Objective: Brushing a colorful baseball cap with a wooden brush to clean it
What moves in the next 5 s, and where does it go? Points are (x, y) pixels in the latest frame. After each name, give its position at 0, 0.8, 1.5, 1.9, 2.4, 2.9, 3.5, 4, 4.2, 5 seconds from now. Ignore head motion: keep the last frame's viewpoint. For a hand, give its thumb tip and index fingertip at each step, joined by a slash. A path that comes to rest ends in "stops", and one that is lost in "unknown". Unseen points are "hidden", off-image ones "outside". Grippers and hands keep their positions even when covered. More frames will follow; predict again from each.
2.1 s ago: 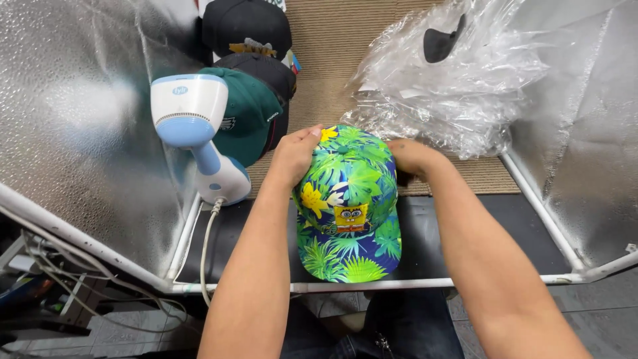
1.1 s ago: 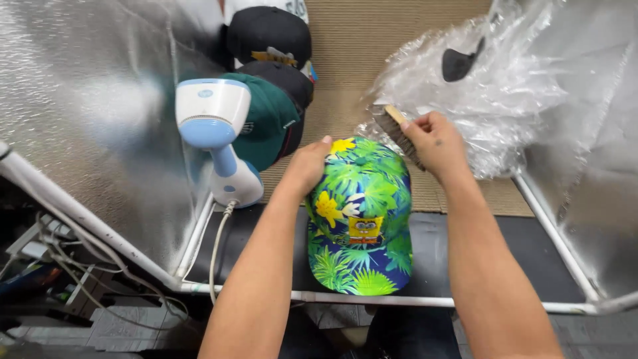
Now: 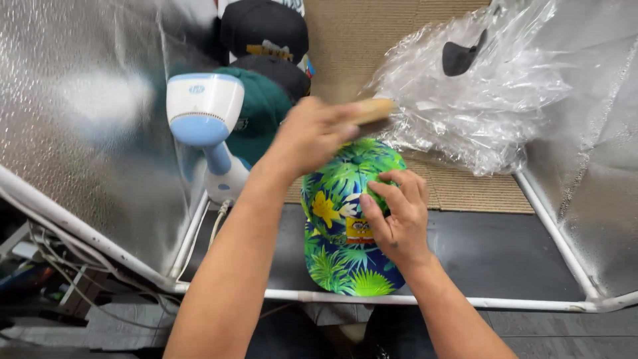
wooden bristle brush: (361, 115) (302, 137) (347, 152) (289, 182) (342, 188) (344, 188) (284, 197) (364, 245) (313, 211) (288, 200)
left hand: (347, 127)/(358, 113) (310, 144)/(307, 130) (350, 177)/(345, 149) (291, 199)/(278, 175) (351, 225)/(342, 192) (357, 213)/(340, 190) (293, 213)/(279, 191) (357, 265)/(337, 235) (324, 233)/(293, 208) (303, 221)/(269, 198)
right hand: (362, 197)/(370, 186) (368, 193)/(371, 185) (377, 125)/(385, 136) (357, 134)/(352, 141) (347, 133)/(350, 141) stops

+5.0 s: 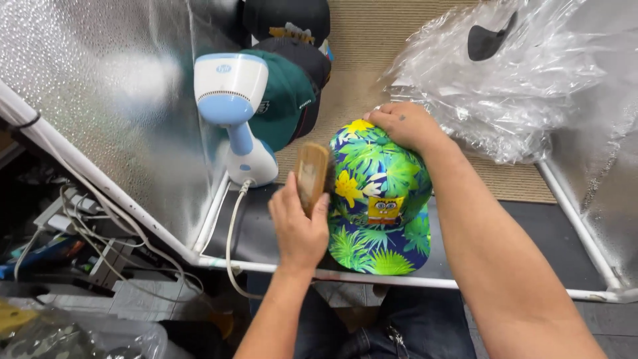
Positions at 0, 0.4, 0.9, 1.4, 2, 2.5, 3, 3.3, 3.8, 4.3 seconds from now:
wooden bristle brush: (312, 177) (362, 146) (306, 171) (315, 179) (369, 129) (334, 125) (334, 111) (355, 108) (369, 107) (376, 107)
left hand: (326, 197)/(294, 174) (364, 168)/(340, 138) (311, 175)/(294, 176) (314, 178)/(304, 174) (365, 152)/(355, 128) (340, 124)/(330, 127) (333, 114)/(324, 111) (357, 105)/(349, 105) (367, 106)/(363, 102) (363, 106)/(369, 105)
right hand: (366, 115)/(371, 123) (368, 111)/(369, 121) (368, 114)/(370, 119) (365, 115)/(370, 122) (378, 79)/(376, 91) (391, 78)/(392, 77) (398, 70)/(400, 65) (424, 68)/(416, 60) (436, 64)/(430, 55) (431, 67)/(426, 54)

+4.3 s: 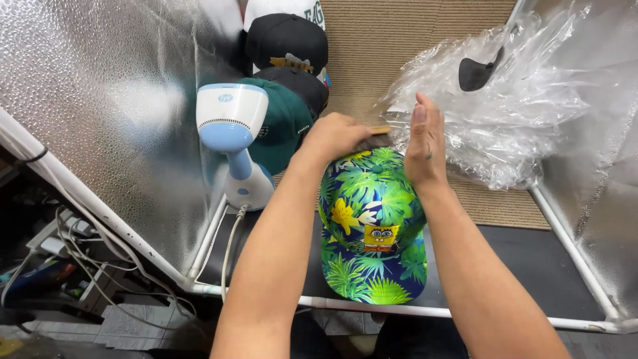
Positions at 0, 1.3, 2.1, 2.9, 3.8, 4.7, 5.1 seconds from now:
wooden bristle brush: (371, 138) (323, 150) (311, 201) (311, 183) (362, 254) (300, 240) (293, 238)
left hand: (357, 137)/(363, 135) (329, 161)/(315, 155) (312, 208)/(307, 202) (318, 202)/(296, 178) (344, 279)/(339, 242) (281, 263)/(288, 226) (276, 259)/(284, 226)
right hand: (421, 105)/(417, 90) (412, 105)/(400, 101) (374, 120)/(370, 143) (369, 122)/(369, 147) stops

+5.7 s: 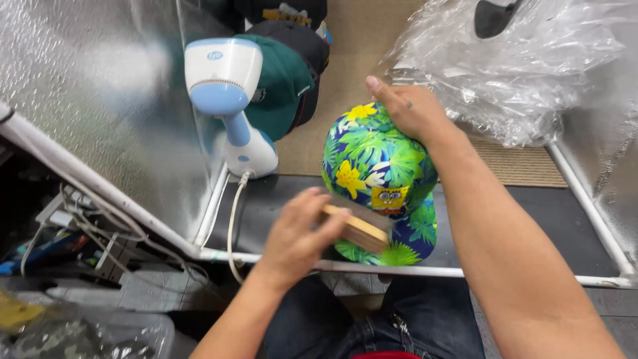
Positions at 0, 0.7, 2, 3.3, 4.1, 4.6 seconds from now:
wooden bristle brush: (356, 225) (313, 175) (309, 161) (320, 117) (316, 137) (389, 106)
left hand: (332, 223)/(349, 216) (302, 191)/(291, 165) (312, 163)/(296, 155) (316, 115)/(308, 120) (310, 146)/(313, 152) (388, 125)/(380, 91)
right hand: (370, 78)/(375, 102) (373, 75)/(379, 99) (382, 69)/(374, 100) (407, 47)/(404, 54) (412, 47)/(406, 56) (385, 109)/(402, 91)

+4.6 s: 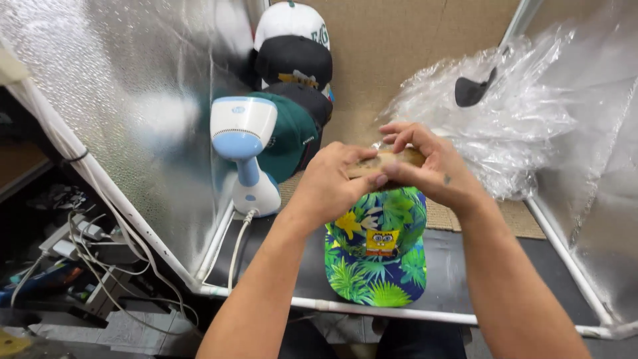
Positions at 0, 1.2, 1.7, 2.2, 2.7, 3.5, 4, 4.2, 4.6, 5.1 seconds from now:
wooden bristle brush: (384, 164) (383, 153) (368, 156) (388, 153) (377, 158) (430, 198) (443, 211) (393, 183) (376, 172) (423, 174)
left hand: (383, 178)/(376, 151) (379, 186)/(327, 157) (380, 188)/(316, 149) (352, 159)/(350, 161) (351, 159)/(353, 160) (348, 161)/(349, 157) stops
right hand: (381, 166)/(394, 152) (385, 144)/(383, 144) (372, 155)/(371, 150) (394, 147)/(391, 144) (395, 163)/(390, 155) (439, 195)/(438, 185) (453, 210)/(456, 204) (399, 198)/(405, 183) (388, 187)/(385, 171) (429, 169)/(431, 172)

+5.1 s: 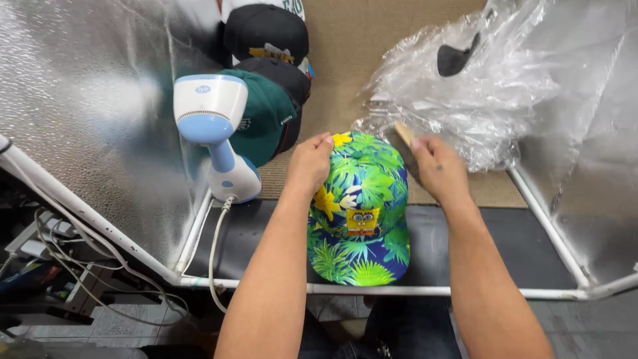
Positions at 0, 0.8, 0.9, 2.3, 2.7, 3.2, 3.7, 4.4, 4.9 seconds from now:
wooden bristle brush: (406, 147) (366, 144) (392, 151) (369, 250) (411, 202) (365, 216) (420, 183) (422, 182) (422, 190)
right hand: (411, 142)/(413, 144) (378, 156)/(375, 138) (409, 160)/(408, 144) (380, 261)/(389, 232) (405, 223)/(432, 192) (370, 239)/(383, 204) (429, 184)/(436, 170) (425, 175)/(427, 172) (421, 175)/(422, 174)

